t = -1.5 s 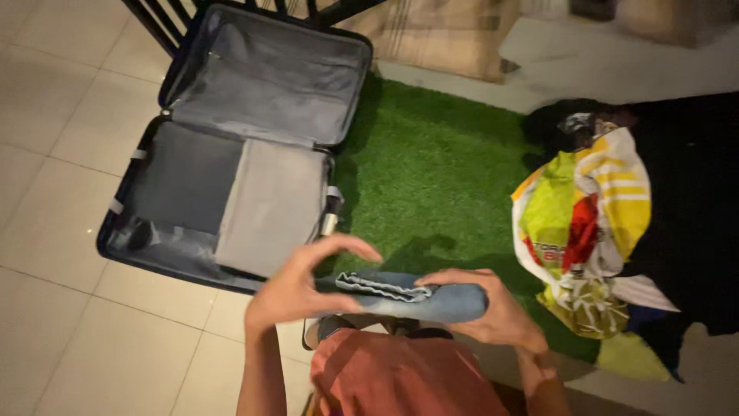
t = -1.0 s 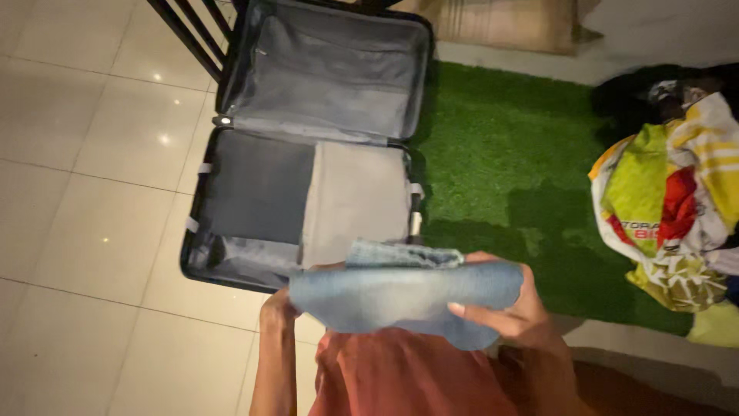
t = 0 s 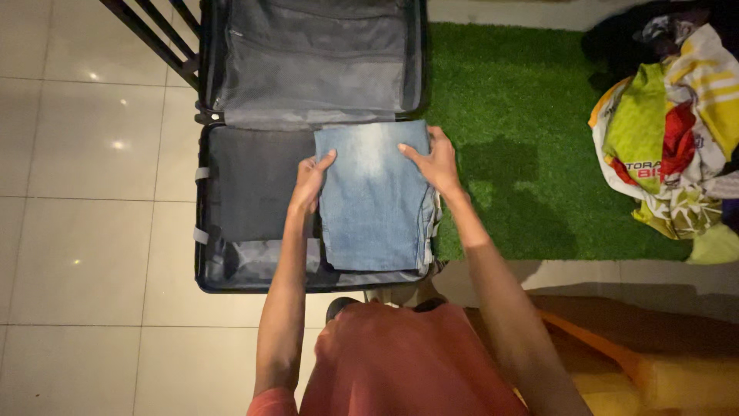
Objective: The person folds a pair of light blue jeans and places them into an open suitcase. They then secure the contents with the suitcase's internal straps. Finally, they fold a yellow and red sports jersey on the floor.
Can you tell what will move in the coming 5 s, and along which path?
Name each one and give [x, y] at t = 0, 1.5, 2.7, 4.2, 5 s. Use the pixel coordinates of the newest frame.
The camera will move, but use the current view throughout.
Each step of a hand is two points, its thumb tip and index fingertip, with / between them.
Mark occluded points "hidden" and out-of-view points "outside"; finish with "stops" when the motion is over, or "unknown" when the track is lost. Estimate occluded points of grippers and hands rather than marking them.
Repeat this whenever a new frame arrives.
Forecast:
light blue folded jeans: [374, 196] [390, 187] [390, 187] [379, 212] [291, 204]
left hand: [333, 152]/[341, 159] [406, 208]/[391, 173] [363, 179]/[344, 155] [409, 293]/[407, 240] [243, 205]/[243, 183]
right hand: [401, 147]/[422, 126] [407, 207]/[436, 178] [437, 192]/[453, 176] [411, 210]/[404, 208] [333, 218]/[325, 211]

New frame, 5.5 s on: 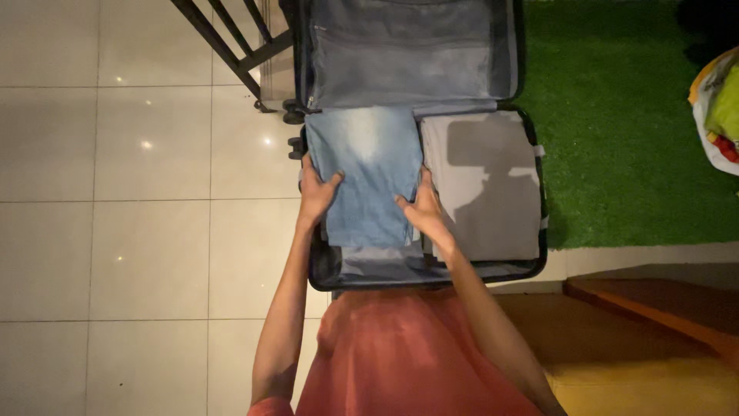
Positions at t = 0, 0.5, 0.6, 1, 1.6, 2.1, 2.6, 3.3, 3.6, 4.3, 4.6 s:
light blue folded jeans: [367, 176] [372, 190] [376, 190] [377, 179] stops
left hand: [341, 175]/[317, 151] [351, 187]/[317, 157] [355, 187]/[317, 153] [379, 163]/[355, 135] [378, 181]/[358, 152] [388, 201]/[362, 173] [378, 164]/[350, 136] [382, 192]/[358, 165] [377, 188]/[357, 162] [326, 105]/[312, 93] [312, 91]/[293, 81]
right hand: [397, 196]/[423, 163] [406, 215]/[436, 178] [410, 209]/[433, 186] [385, 159]/[403, 128] [390, 168]/[408, 135] [391, 194]/[408, 160] [396, 164]/[417, 131] [390, 204]/[409, 168] [394, 201]/[406, 168] [487, 121]/[481, 116] [488, 79]/[486, 74]

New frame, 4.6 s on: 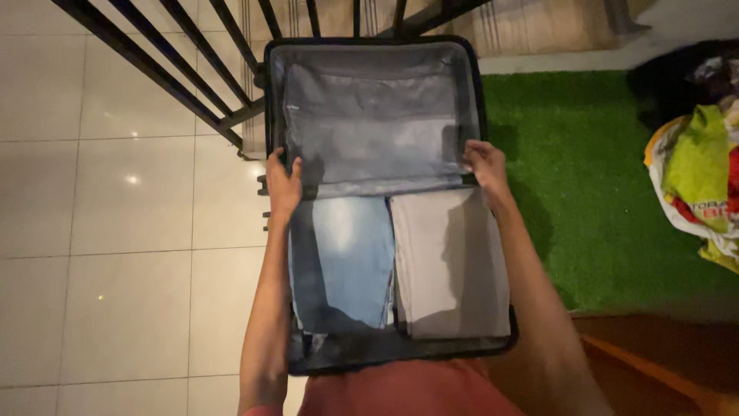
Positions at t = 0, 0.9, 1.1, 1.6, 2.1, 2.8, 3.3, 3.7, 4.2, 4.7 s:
grey fabric suitcase divider: [374, 120] [379, 133] [387, 120] [390, 274] [395, 287] [407, 278] stops
grey suitcase strap with buckle: [521, 237] [521, 237] [521, 237] [521, 237] [521, 237] [521, 237] [521, 237] [553, 286] [616, 314] [551, 291]
left hand: [298, 159]/[280, 148] [300, 147]/[300, 145] [286, 171]/[280, 158] [282, 293]/[288, 282] [300, 310]/[280, 284] [315, 332]/[280, 323] [408, 321]/[399, 303] [507, 312]/[500, 296] [576, 308]/[564, 280] [495, 275]/[497, 265]
right hand: [471, 150]/[469, 143] [462, 115]/[466, 108] [501, 131]/[504, 118] [552, 292]/[518, 291] [519, 300]/[524, 287] [527, 312]/[540, 302] [525, 300]/[511, 298] [543, 282]/[538, 275] [583, 292]/[590, 281] [557, 286]/[554, 271]

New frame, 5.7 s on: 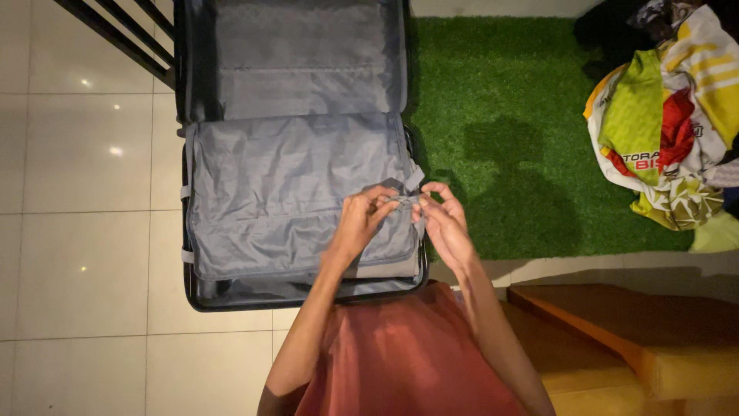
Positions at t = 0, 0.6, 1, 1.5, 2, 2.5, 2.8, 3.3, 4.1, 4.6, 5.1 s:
grey suitcase strap with buckle: [403, 201] [393, 199] [389, 200] [353, 207] [346, 204] [361, 203] [365, 204] [356, 207] [346, 199] [367, 186] [361, 185]
grey suitcase strap with buckle: [186, 193] [186, 193] [186, 193] [186, 193] [186, 193] [186, 193] [186, 193] [186, 193] [241, 246] [184, 187] [211, 180]
left hand: [393, 204]/[391, 195] [385, 199]/[386, 193] [376, 204]/[377, 197] [346, 208]/[347, 202] [341, 205]/[342, 200] [362, 215]/[362, 206] [369, 214]/[368, 203] [368, 215]/[368, 204] [242, 233]/[255, 245] [203, 195]/[193, 185] [233, 184]/[241, 176]
right hand: [422, 201]/[421, 188] [406, 214]/[407, 211] [402, 218]/[399, 217] [370, 215]/[371, 188] [378, 195]/[368, 187] [384, 210]/[380, 194] [383, 221]/[381, 197] [377, 211]/[378, 208] [389, 196]/[390, 203] [414, 184]/[414, 195] [408, 185]/[407, 194]

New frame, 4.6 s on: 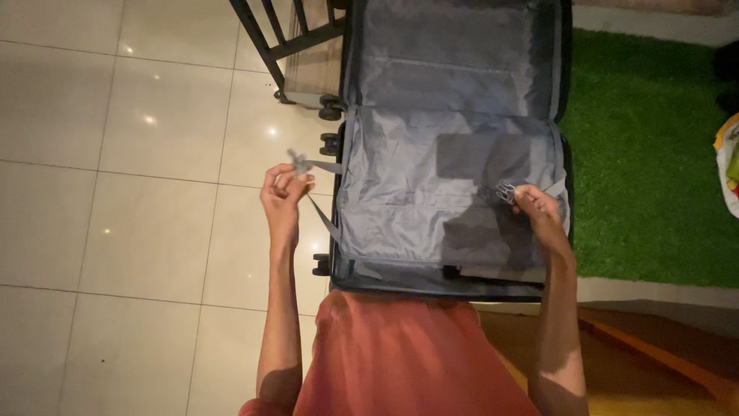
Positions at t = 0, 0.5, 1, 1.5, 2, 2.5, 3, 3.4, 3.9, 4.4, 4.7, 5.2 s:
grey suitcase strap with buckle: [509, 194] [507, 194] [493, 190] [465, 195] [461, 198] [456, 208] [461, 219] stops
grey suitcase strap with buckle: [303, 169] [350, 168] [411, 182] [431, 194] [434, 197] [432, 206] [381, 227] stops
left hand: [304, 176]/[292, 165] [343, 170]/[348, 163] [400, 180]/[404, 177] [430, 191]/[433, 187] [435, 193]/[438, 189] [441, 223]/[440, 198] [381, 273]/[388, 245] [364, 261]/[363, 259] [361, 269]/[362, 260] [432, 299]/[432, 281] [577, 332]/[583, 315] [737, 313]/[737, 299]
right hand: [517, 192]/[514, 203] [514, 193]/[508, 201] [504, 187]/[497, 186] [463, 195]/[461, 204] [454, 197]/[447, 203] [454, 213]/[454, 205] [480, 269]/[485, 240] [481, 268]/[481, 262] [480, 286]/[482, 272] [508, 287]/[506, 280] [559, 308]/[554, 298] [722, 326]/[716, 313]

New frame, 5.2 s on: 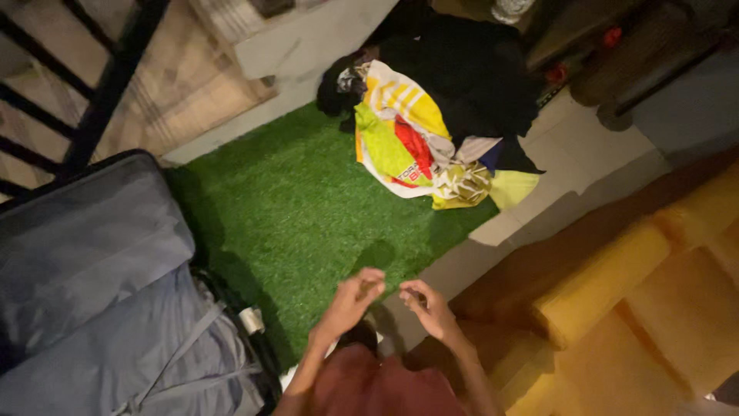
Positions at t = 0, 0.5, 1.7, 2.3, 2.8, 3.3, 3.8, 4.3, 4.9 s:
yellow, red and white sports jersey: [400, 133] [400, 133] [389, 199] [362, 200] [292, 224] [270, 182] [243, 101] [270, 158] [268, 144]
left hand: [381, 287]/[381, 276] [361, 171]/[355, 161] [318, 178]/[313, 177] [343, 190]/[344, 180] [217, 214]/[218, 191] [134, 191]/[132, 170] [36, 126]/[29, 100] [114, 201]/[115, 196] outside
right hand: [406, 295]/[402, 286] [422, 193]/[418, 189] [438, 133]/[443, 132] [390, 170]/[369, 135] [336, 174]/[337, 162] [331, 111]/[322, 90] outside [366, 88]/[366, 89] outside

